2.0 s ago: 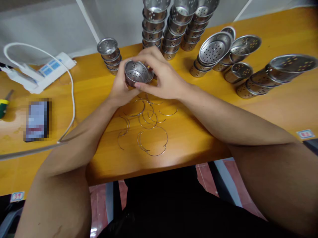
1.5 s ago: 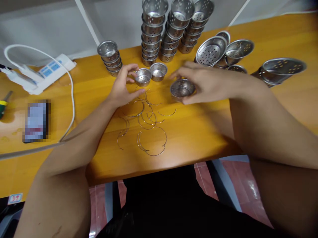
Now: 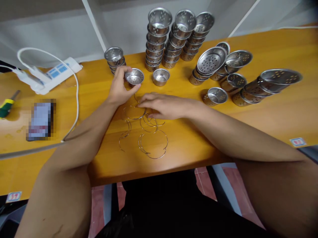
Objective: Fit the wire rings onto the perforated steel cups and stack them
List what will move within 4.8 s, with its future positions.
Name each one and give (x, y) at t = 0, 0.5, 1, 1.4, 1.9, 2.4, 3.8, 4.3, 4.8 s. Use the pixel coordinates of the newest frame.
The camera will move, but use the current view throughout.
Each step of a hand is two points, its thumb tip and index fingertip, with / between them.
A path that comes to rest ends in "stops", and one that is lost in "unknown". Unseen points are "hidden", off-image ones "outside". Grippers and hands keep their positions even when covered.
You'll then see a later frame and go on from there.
perforated steel cup: (134, 77) (135, 78) (135, 76) (136, 77) (144, 84) (147, 86) (143, 89) (143, 88) (138, 82)
thin open wire ring: hidden hidden (144, 107) (158, 88) (158, 84) (157, 86) (151, 86) (157, 77) (144, 80)
left hand: (139, 82)/(132, 71) (140, 86)/(132, 72) (142, 87)/(128, 63) (144, 88)/(132, 66) (152, 97)/(145, 74) (153, 108)/(149, 78) (154, 103)/(147, 89) (154, 106)/(149, 87) (149, 99)/(140, 74)
right hand: (149, 115)/(139, 112) (147, 113)/(144, 117) (147, 112)/(146, 115) (148, 89)/(149, 86) (148, 78)/(152, 82) (147, 82)/(152, 83) (144, 90)/(152, 86) (144, 94)/(152, 89) (148, 86)/(143, 87)

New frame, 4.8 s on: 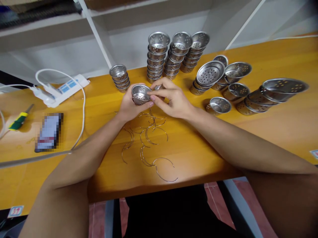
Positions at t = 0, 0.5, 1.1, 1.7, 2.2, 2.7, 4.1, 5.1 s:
perforated steel cup: (141, 95) (143, 96) (168, 88) (228, 100) stops
perforated steel cup: (157, 88) (157, 88) (157, 88) (157, 88) (157, 88) (157, 88) (134, 91) (135, 92)
left hand: (152, 110)/(143, 87) (154, 110)/(146, 87) (151, 114)/(143, 85) (141, 100)/(143, 89) (141, 100)/(143, 90) (139, 99)/(142, 89) (142, 98)/(133, 86) (142, 102)/(134, 86)
right hand: (150, 99)/(145, 99) (153, 104)/(142, 102) (164, 104)/(158, 81) (219, 106)/(222, 89) (215, 106)/(218, 86) (180, 109)/(172, 101) (154, 116)/(152, 120) (146, 115)/(150, 111)

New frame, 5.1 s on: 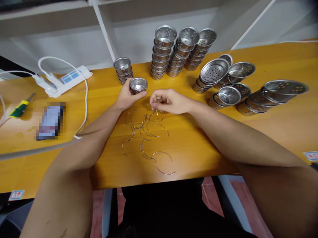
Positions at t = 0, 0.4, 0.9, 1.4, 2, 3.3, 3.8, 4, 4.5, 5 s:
perforated steel cup: (138, 86) (139, 85) (139, 84) (138, 84) (145, 91) (144, 91) (145, 92) (145, 92) (145, 92) (144, 89)
thin open wire ring: (157, 112) (158, 92) (155, 88) (154, 89) (156, 93) (152, 92) (152, 92) (152, 92) (152, 92) (147, 90)
left hand: (144, 97)/(136, 81) (143, 101)/(136, 79) (141, 99)/(134, 77) (140, 98)/(134, 77) (152, 105)/(146, 85) (149, 98)/(147, 90) (153, 103)/(149, 89) (153, 104)/(148, 90) (153, 104)/(149, 89) (150, 102)/(145, 83)
right hand: (148, 108)/(152, 105) (154, 83)/(155, 83) (151, 84)/(155, 88) (152, 85)/(155, 88) (151, 84)/(153, 87) (149, 91)/(153, 90) (147, 95)/(155, 91) (147, 96)/(155, 91) (149, 98)/(155, 91) (148, 95)/(148, 84)

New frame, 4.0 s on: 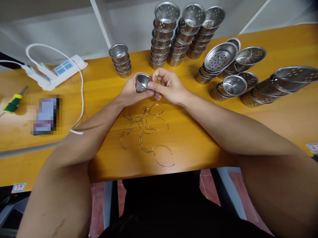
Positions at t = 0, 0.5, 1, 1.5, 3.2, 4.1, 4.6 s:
perforated steel cup: (143, 83) (143, 83) (142, 80) (143, 79) (241, 78) stops
perforated steel cup: (119, 52) (119, 52) (119, 52) (119, 52) (119, 52) (117, 53) (111, 58)
left hand: (152, 96)/(147, 81) (152, 97)/(148, 80) (149, 95)/(144, 74) (150, 94)/(143, 70) (147, 92)/(143, 72) (128, 61)/(118, 56) (144, 83)/(126, 63)
right hand: (145, 87)/(154, 82) (147, 89)/(153, 82) (147, 86)/(146, 74) (145, 93)/(141, 85) (222, 91)/(236, 63) (219, 92)/(249, 51) (198, 98)/(199, 83)

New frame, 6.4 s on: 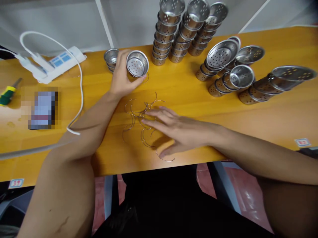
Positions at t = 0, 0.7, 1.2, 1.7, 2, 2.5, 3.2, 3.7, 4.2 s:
perforated steel cup: (137, 64) (137, 64) (138, 65) (138, 65) (137, 65) (137, 65) (141, 74) (144, 75) (144, 75)
thin open wire ring: hidden hidden (142, 109) (141, 109) (138, 108) (139, 103) (153, 73) stops
left hand: (147, 77)/(137, 54) (147, 75)/(138, 54) (148, 78)/(138, 56) (146, 76)/(137, 56) (146, 74)/(137, 57) (146, 79)/(135, 57) (150, 85)/(140, 66) (154, 89)/(144, 67) (152, 92)/(144, 67)
right hand: (157, 151)/(140, 121) (141, 118)/(136, 102) (145, 111)/(144, 113) (144, 111)/(141, 111) (142, 108)/(139, 110) (144, 103)/(139, 106) (149, 69)/(147, 71) (150, 71)/(146, 73) (150, 71)/(146, 69)

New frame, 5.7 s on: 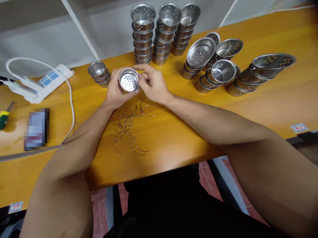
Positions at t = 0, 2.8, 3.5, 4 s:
thin open wire ring: (137, 78) (136, 84) (129, 80) hidden
right hand: (132, 77)/(130, 70) (127, 84)/(137, 82) (130, 83)/(132, 78) (129, 93)/(126, 88)

